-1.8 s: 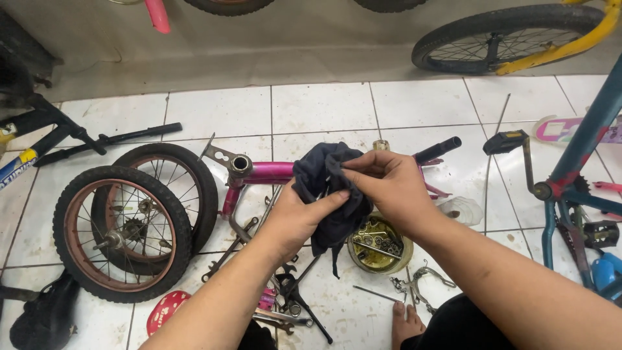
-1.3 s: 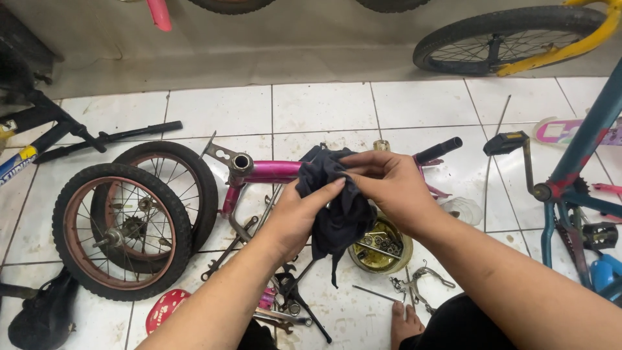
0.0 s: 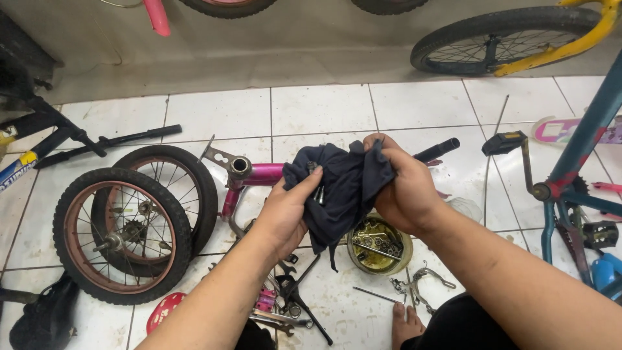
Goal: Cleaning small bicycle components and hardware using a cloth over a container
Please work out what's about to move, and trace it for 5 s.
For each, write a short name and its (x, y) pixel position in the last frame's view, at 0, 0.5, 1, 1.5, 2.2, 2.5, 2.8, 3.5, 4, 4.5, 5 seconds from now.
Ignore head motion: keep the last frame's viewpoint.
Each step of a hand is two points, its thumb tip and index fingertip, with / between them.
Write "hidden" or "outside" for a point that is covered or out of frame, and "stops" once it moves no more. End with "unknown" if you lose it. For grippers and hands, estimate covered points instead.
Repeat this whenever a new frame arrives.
dark navy cloth: (337, 189) (328, 187) (314, 182) (315, 181) (313, 190) (311, 191) (310, 192) (318, 197) (323, 193) stops
small silver bolts: (317, 182) (309, 179) (296, 168) (296, 168) (299, 176) (294, 173) (292, 173) (300, 175) (310, 184) (304, 181) (309, 184)
left hand: (318, 171)/(318, 166) (309, 164)/(307, 159) (303, 164)/(301, 159) (301, 166)/(307, 157) (302, 175)/(312, 164) (300, 173)/(311, 161) (296, 173)/(307, 161) (304, 176)/(313, 165) (303, 174)/(313, 163) (298, 167)/(307, 158) (297, 164)/(307, 155)
right hand: (374, 160)/(366, 146) (370, 163)/(358, 139) (323, 194)/(320, 174) (332, 203)/(324, 174) (337, 211)/(319, 185) (333, 210)/(317, 185) (332, 202)/(316, 184) (337, 204)/(327, 184) (352, 175)/(336, 168) (354, 174)/(342, 170) (347, 173)/(339, 166)

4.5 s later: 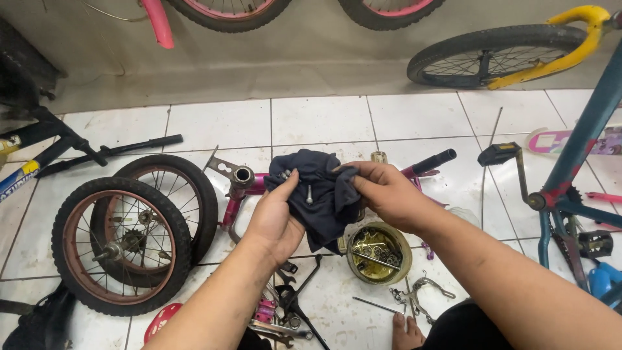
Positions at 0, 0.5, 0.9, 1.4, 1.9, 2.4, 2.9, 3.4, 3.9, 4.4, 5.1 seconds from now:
dark navy cloth: (316, 196) (318, 196) (319, 196) (319, 197) (318, 197) (323, 199) (322, 205) (326, 207) stops
small silver bolts: (300, 187) (305, 189) (304, 188) (303, 188) (300, 188) (307, 188) (311, 183) (314, 182) (316, 181) stops
left hand: (294, 174)/(303, 165) (294, 170)/(303, 161) (286, 167)/(307, 163) (289, 166)/(309, 161) (286, 165)/(306, 162) (298, 168)/(311, 163) (302, 172)/(318, 171) (315, 179)/(317, 179) (316, 176)/(317, 177) (309, 170)/(320, 176) (307, 172)/(321, 177)
right hand: (349, 179)/(337, 176) (342, 178)/(334, 172) (332, 188)/(330, 177) (358, 148)/(332, 162) (341, 180)/(332, 168) (343, 176)/(342, 156) (331, 200)/(327, 168) (330, 190)/(327, 175) (339, 179)/(332, 162) (358, 162)/(347, 159) (342, 176)/(339, 161)

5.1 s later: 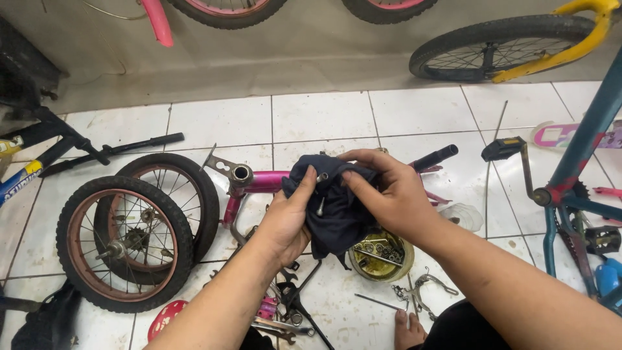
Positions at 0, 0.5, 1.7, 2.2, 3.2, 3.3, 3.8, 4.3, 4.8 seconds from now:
dark navy cloth: (331, 204) (329, 206) (323, 203) (319, 206) (320, 210) (320, 210) (325, 211) (325, 218) (328, 212)
small silver bolts: (323, 179) (327, 180) (328, 184) (326, 186) (324, 189) (324, 189) (328, 189) (322, 193) (330, 191)
left hand: (309, 172)/(323, 176) (313, 170)/(323, 177) (320, 176)/(320, 186) (318, 178)/(319, 187) (315, 181)/(319, 190) (315, 182)/(319, 191) (322, 176)/(321, 185) (313, 182)/(320, 195) (325, 178)/(325, 187)
right hand: (344, 175)/(340, 160) (339, 184)/(334, 174) (342, 192)/(340, 179) (336, 188)/(334, 184) (338, 195)/(331, 186) (335, 196)/(331, 187) (338, 193)/(337, 185) (340, 196)/(335, 199) (340, 192)/(338, 188)

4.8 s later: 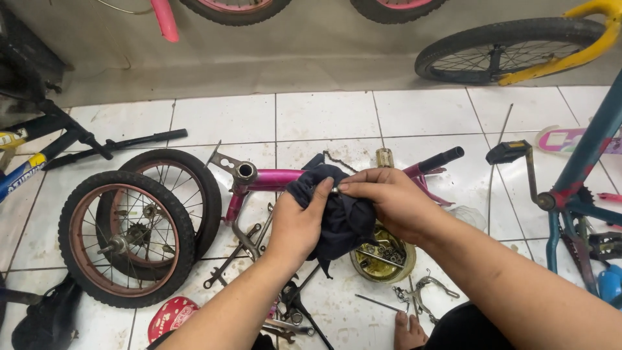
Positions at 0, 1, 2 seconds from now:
small silver bolts: (335, 190) (331, 189) (318, 184)
left hand: (331, 176)/(330, 185) (326, 174)/(326, 188) (306, 171)/(321, 184)
right hand: (346, 190)/(343, 186) (340, 189)/(338, 186) (354, 173)/(345, 159)

